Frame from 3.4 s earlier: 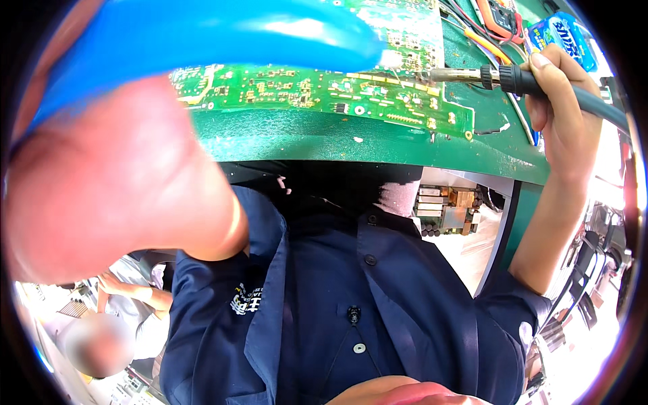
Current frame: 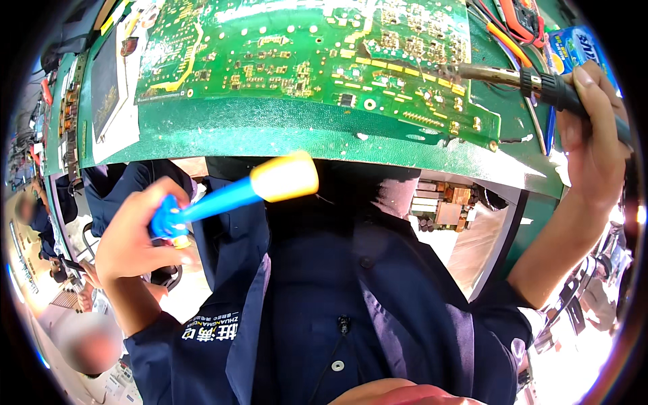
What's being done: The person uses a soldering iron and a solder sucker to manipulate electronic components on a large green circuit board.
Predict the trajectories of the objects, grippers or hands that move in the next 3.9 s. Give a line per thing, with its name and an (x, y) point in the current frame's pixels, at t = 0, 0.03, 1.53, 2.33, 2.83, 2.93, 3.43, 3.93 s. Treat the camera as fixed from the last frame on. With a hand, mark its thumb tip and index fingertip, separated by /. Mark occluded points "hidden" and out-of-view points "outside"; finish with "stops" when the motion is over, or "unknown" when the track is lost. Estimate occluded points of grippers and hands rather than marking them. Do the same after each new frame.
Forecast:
blue solder sucker: (170, 219) (160, 212) outside (207, 16) (249, 89) (237, 94) (201, 111) (105, 78)
black-handled soldering iron: (547, 87) (548, 88) (538, 85) (536, 81) (534, 81) (535, 83) (534, 81) (549, 97)
right hand: (579, 67)/(566, 79) (579, 67)/(566, 80) (575, 70)/(558, 77) (576, 72)/(554, 67) (560, 71)/(547, 86) (561, 75)/(549, 90) (567, 69)/(560, 88) (578, 74)/(561, 88)

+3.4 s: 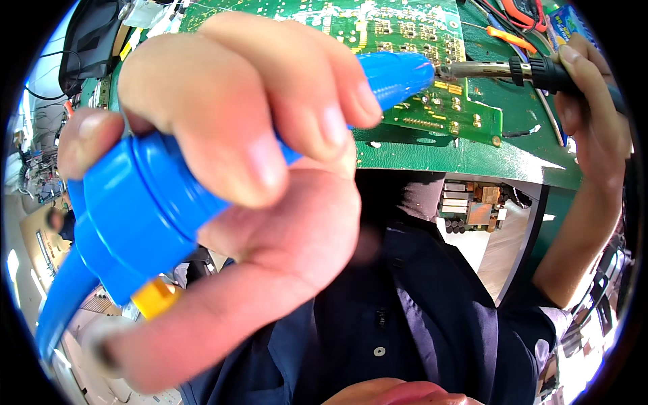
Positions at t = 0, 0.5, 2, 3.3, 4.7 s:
blue solder sucker: (218, 157) (139, 105) (152, 123) (163, 111) (99, 206)
black-handled soldering iron: (539, 73) (553, 88) (582, 135) (583, 90) hidden
left hand: (165, 369)/(164, 127) (69, 194)/(87, 132) (90, 172)/(124, 98) (94, 162)/(140, 80) (75, 212)/(83, 151)
right hand: (568, 53)/(565, 76) (577, 57)/(563, 76) (610, 111)/(597, 106) unknown

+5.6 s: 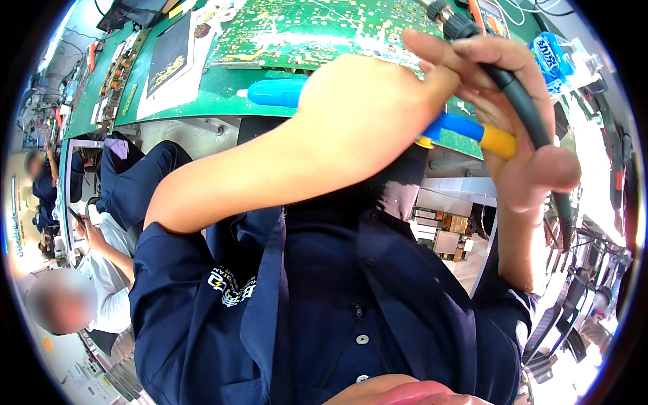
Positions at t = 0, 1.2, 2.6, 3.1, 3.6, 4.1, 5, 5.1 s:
blue solder sucker: (370, 106) (179, 46) (185, 43) stops
black-handled soldering iron: (462, 30) (506, 25) (487, 37) (498, 54) (498, 51) (492, 52) stops
large green circuit board: (319, 28) (319, 28) (319, 28) (342, 51) (342, 52) stops
left hand: (417, 105)/(424, 83) (183, 28)/(176, 36) (369, 122)/(372, 114) (372, 82)/(397, 100) (377, 91)/(394, 90) (383, 96)/(396, 92) (369, 98)/(387, 96) (373, 94)/(390, 95)
right hand: (583, 227)/(466, 39) (579, 72)/(504, 14) (514, 65)/(497, 41) (521, 67)/(510, 51) (529, 49)/(497, 32) (535, 63)/(491, 37) (534, 54)/(492, 27) (533, 54)/(492, 27)

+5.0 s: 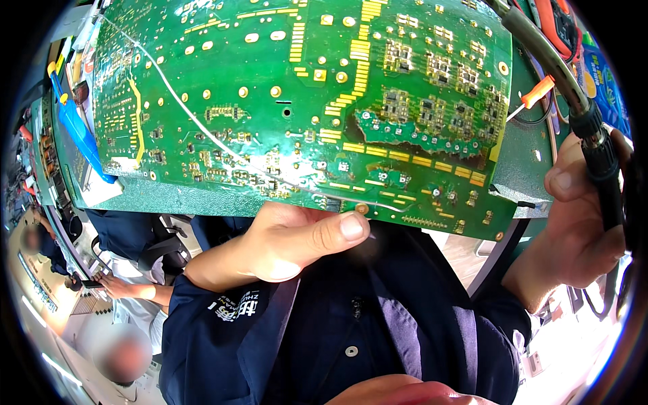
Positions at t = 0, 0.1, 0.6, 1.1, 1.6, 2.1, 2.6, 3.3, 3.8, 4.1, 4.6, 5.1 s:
black-handled soldering iron: (598, 154) (599, 154) (602, 159) (601, 163) (601, 174) (576, 228) (508, 247) (433, 314) (410, 314) (400, 312) (415, 311) (421, 314)
large green circuit board: (289, 91) (289, 92) (286, 93) (282, 93) (281, 94) (263, 77) stops
left hand: (349, 225)/(381, 187) (356, 224)/(388, 188) (357, 216)/(384, 178) (362, 224)/(392, 178) (364, 220)/(393, 182) (348, 251)/(355, 194) (263, 182)/(237, 185) (277, 181)/(271, 181) (279, 185)/(270, 196) (282, 186)/(272, 194) (281, 188)/(276, 189) (275, 181)/(271, 190)

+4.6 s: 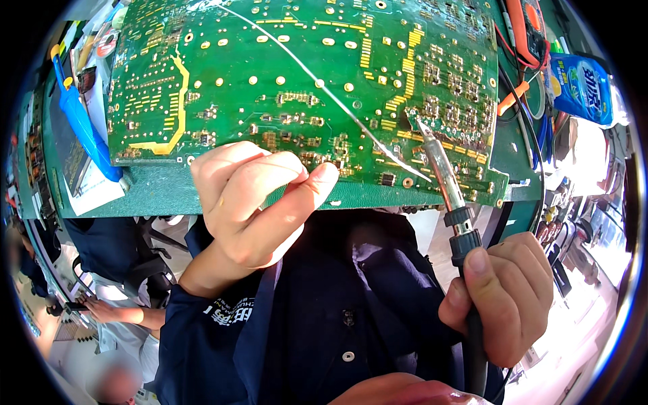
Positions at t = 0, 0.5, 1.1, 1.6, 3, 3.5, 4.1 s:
black-handled soldering iron: (466, 246) (469, 250) (467, 250) (469, 251) (498, 233) (517, 185) (516, 183)
left hand: (317, 179)/(324, 175) (311, 173)/(319, 176) (315, 173)/(328, 169) (319, 168)/(325, 172) (327, 174)/(335, 172) (70, 140)/(52, 130) (154, 58)/(126, 39)
right hand: (457, 280)/(475, 247) (458, 286)/(481, 255) (456, 288)/(478, 254) (458, 288)/(484, 252) (497, 263)/(520, 225) (536, 201)/(541, 179) (537, 190)/(534, 175)

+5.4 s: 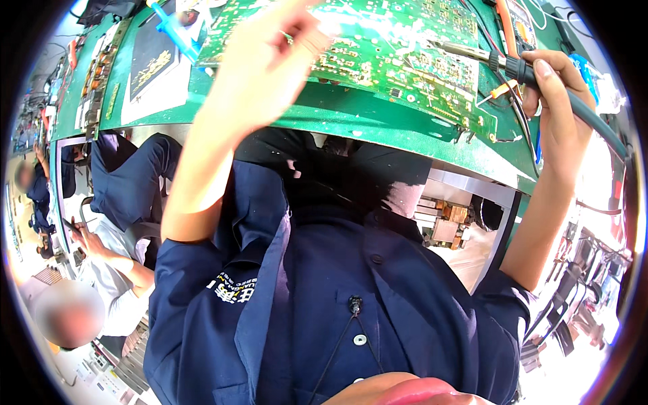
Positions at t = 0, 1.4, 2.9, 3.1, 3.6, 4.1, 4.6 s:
silver solder wire: (349, 18) (365, 51) (367, 59) (368, 57) (370, 58) (383, 70) (383, 67)
left hand: (310, 12)/outside (358, 1)/outside (356, 23)/(337, 9) (347, 21)/(340, 2) (351, 24)/(339, 7) (357, 36)/(341, 13) (360, 34)/(338, 13)
right hand: (537, 63)/(521, 53) (531, 64)/(513, 60) (532, 91)/(519, 63) (532, 96)/(522, 65) (538, 89)/(522, 62) (524, 65)/(508, 55) (529, 66)/(508, 60)

